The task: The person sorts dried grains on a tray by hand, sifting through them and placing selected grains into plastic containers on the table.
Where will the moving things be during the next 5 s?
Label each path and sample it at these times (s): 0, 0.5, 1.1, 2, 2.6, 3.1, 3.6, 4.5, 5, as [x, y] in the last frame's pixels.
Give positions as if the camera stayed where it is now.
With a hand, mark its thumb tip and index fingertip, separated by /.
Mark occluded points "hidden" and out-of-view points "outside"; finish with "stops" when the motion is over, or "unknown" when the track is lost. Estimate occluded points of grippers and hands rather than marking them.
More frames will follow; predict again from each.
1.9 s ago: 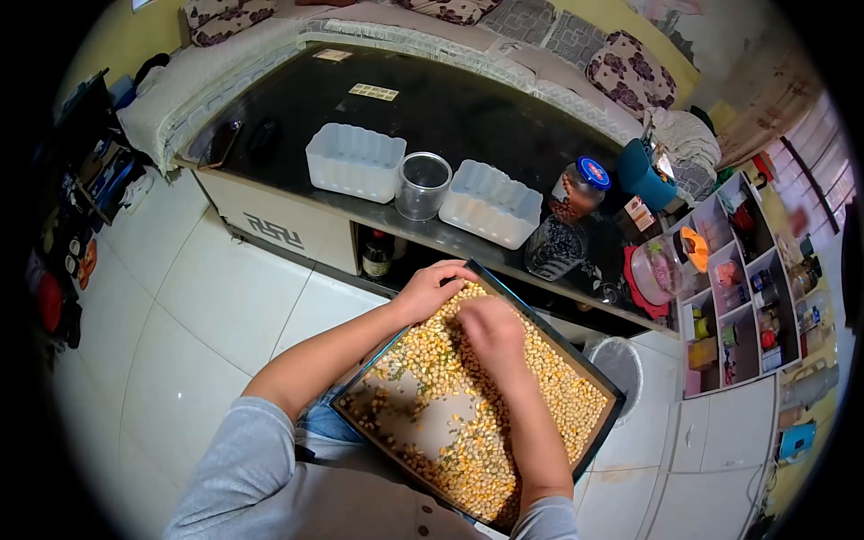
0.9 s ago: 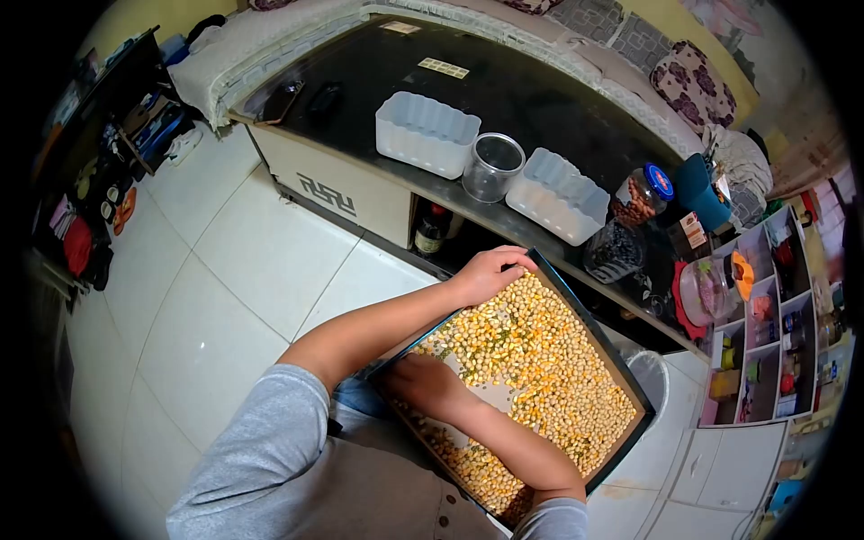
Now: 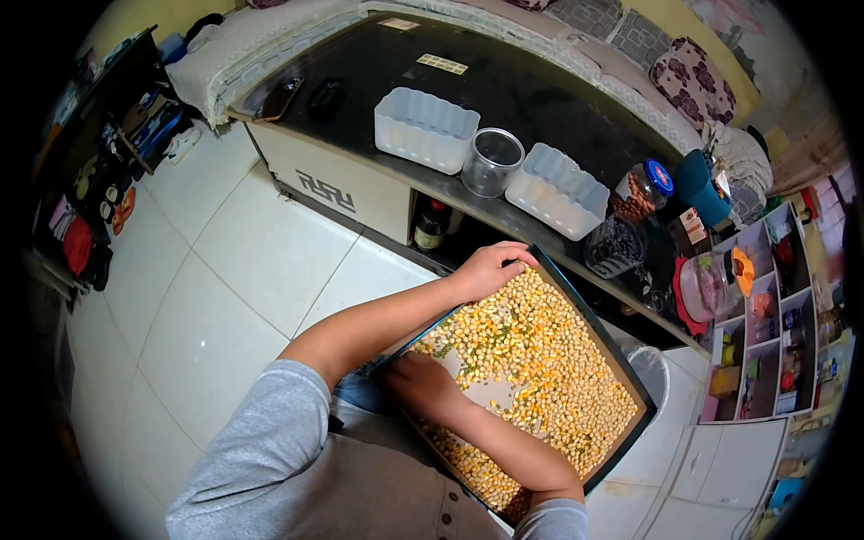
right hand: [390, 386]/[390, 380] [431, 364]/[429, 359] [639, 248]/[641, 242] [420, 397]/[414, 388] [507, 325]/[506, 319] [621, 249]/[622, 242] [423, 412]/[414, 404] [417, 395]/[408, 389] [637, 238]/[638, 233]

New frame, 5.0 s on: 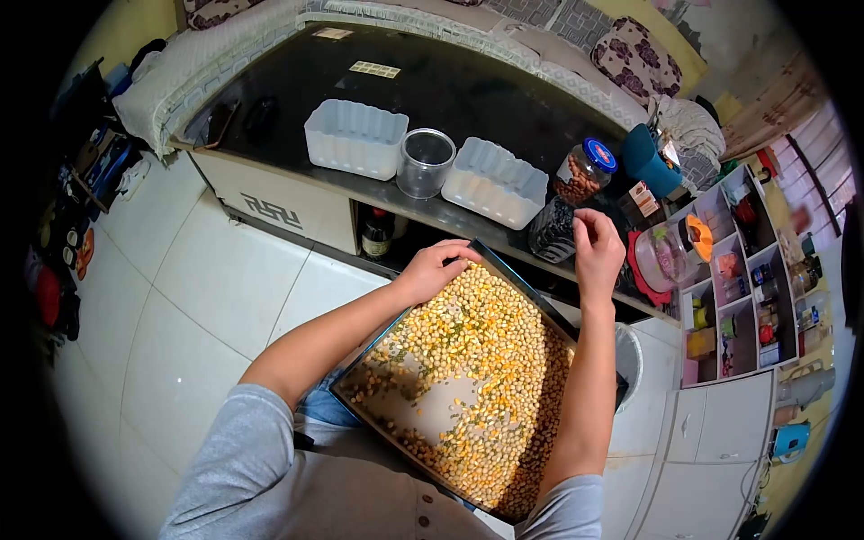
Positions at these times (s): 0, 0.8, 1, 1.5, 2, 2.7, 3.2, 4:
right hand: [579, 220]/[580, 215] [389, 423]/[373, 412] [387, 409]/[381, 402] [544, 249]/[545, 242] [514, 275]/[513, 265] [401, 436]/[393, 428] [493, 319]/[489, 313] [550, 362]/[555, 344]

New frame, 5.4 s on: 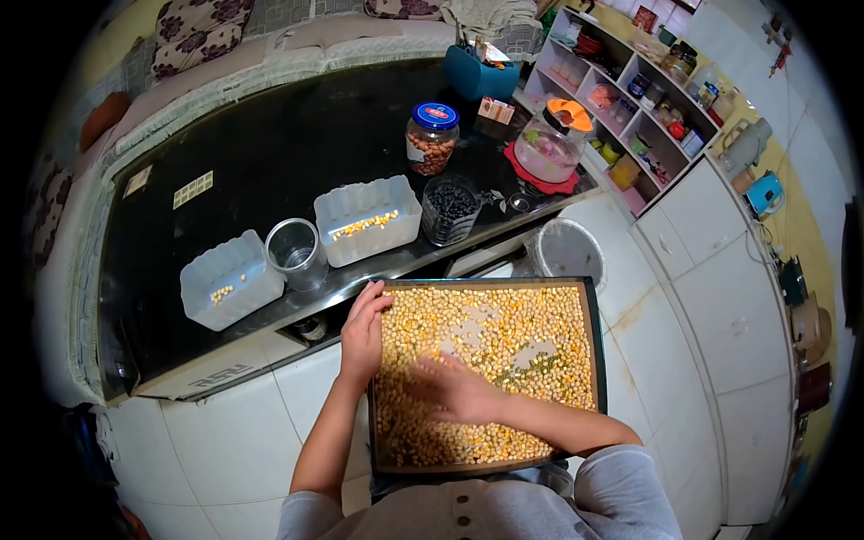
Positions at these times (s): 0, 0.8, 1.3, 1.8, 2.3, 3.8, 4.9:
shallow cardboard tray of mixed grains: [486, 374] [492, 380] [496, 373] [484, 370] [494, 370] [491, 363] [471, 364]
left hand: [376, 312]/[390, 300] [370, 327]/[394, 315] [370, 326]/[389, 322] [363, 337]/[380, 333] [522, 442]/[543, 435] [473, 384]/[474, 350] [443, 394]/[436, 361]
right hand: [429, 412]/[410, 380] [541, 389]/[577, 358] [547, 407]/[567, 367] [511, 426]/[503, 397] [574, 370]/[572, 358] [580, 357]/[579, 348] [567, 360]/[568, 355]

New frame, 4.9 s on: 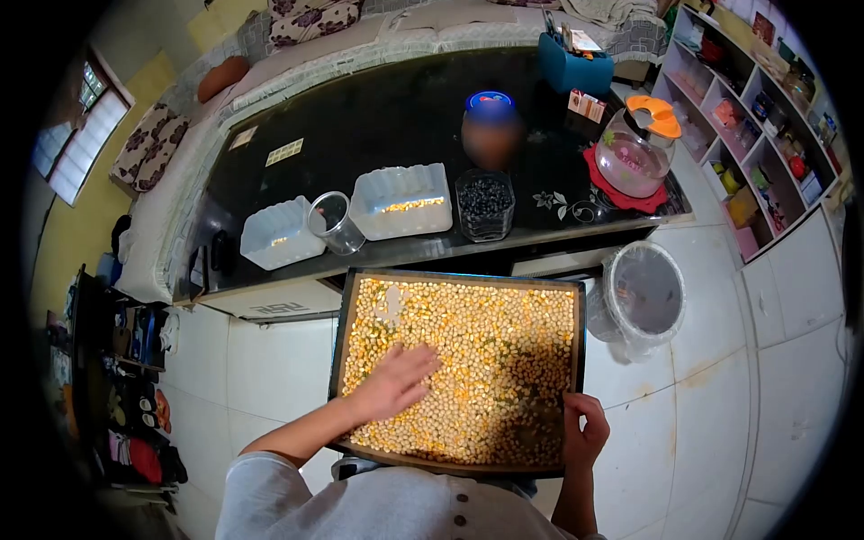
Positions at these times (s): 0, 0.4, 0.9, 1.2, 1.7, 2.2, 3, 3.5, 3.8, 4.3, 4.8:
shallow cardboard tray of mixed grains: [460, 369] [455, 372] [454, 375] [454, 370] [448, 372] [434, 377] [412, 366] [426, 363] [428, 360] stops
left hand: [424, 386]/[432, 353] [379, 318]/[370, 295] [452, 438]/[453, 389] [461, 420]/[476, 386] [406, 401]/[419, 368] [391, 407]/[399, 378] [373, 399]/[379, 375] [395, 387]/[402, 360] [401, 383]/[406, 356] stops
right hand: [568, 406]/[570, 401] [566, 401]/[586, 368] [569, 391]/[578, 353] [565, 381]/[575, 353] [556, 390]/[566, 357] [548, 401]/[558, 350] [521, 394]/[532, 338] [532, 387]/[542, 337] [539, 332]/[558, 295] [507, 225]/[520, 215] [506, 222]/[521, 218]

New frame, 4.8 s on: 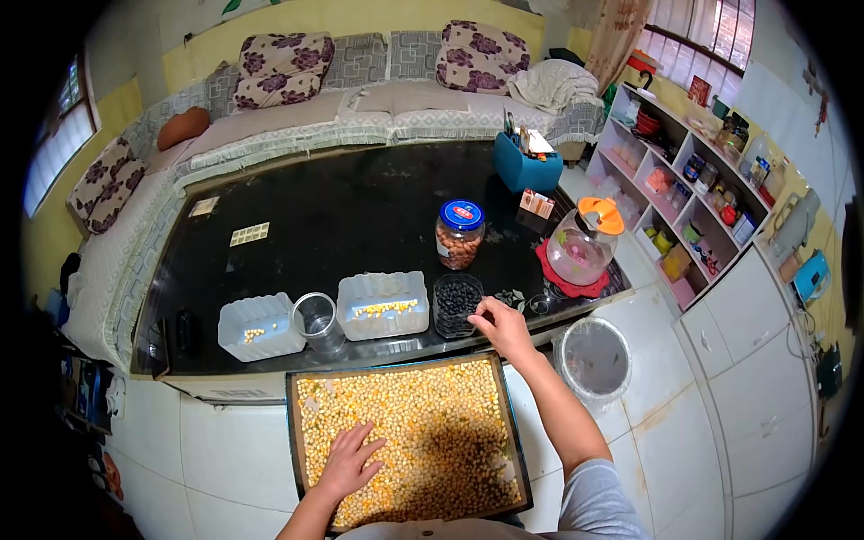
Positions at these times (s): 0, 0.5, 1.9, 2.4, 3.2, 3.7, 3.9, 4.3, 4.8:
clear cup of black beans: [456, 304] [493, 286] [503, 251] stops
translucent plastic tub with corn kernels: [383, 305] [383, 305] [382, 304] [419, 322] stops
left hand: [384, 464]/[383, 441] [384, 463]/[384, 440] [384, 461]/[383, 439] [382, 461]/[383, 439] [370, 429]/[362, 400] [381, 426]/[377, 400] [382, 427]/[381, 403] [396, 437]/[397, 411] [380, 422]/[384, 411]
right hand: [470, 319]/[483, 316] [510, 297]/[518, 297] [425, 318]/[425, 291] [459, 339]/[464, 331] [456, 346]/[458, 319] [423, 411]/[418, 389] [417, 418]/[413, 398] [419, 419]/[413, 411] [432, 402]/[426, 392]

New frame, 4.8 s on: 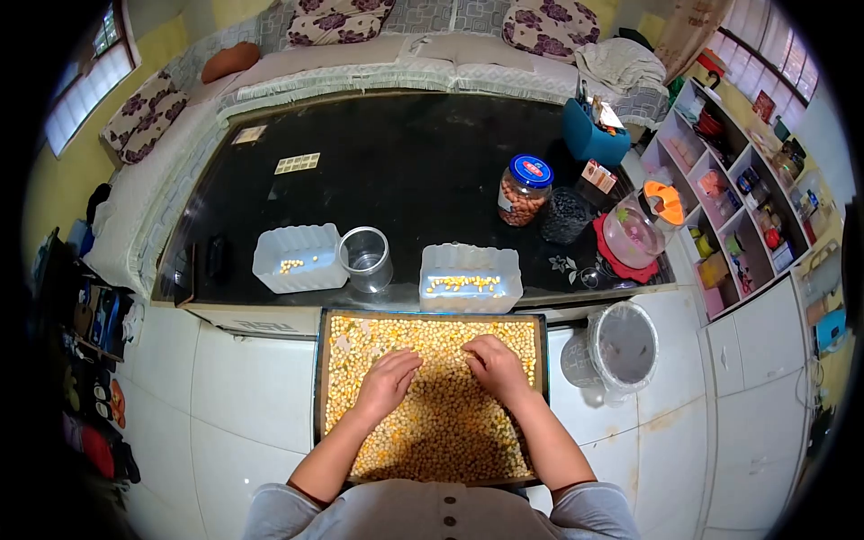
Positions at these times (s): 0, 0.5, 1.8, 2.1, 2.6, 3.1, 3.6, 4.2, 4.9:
right hand: [470, 360]/[467, 348] [480, 354]/[477, 341] [467, 359]/[462, 352] [458, 356]/[451, 348] [442, 361]/[435, 355] [447, 361]/[443, 354] [455, 351]/[451, 345] [488, 273]/[482, 267] [479, 276]/[475, 272]

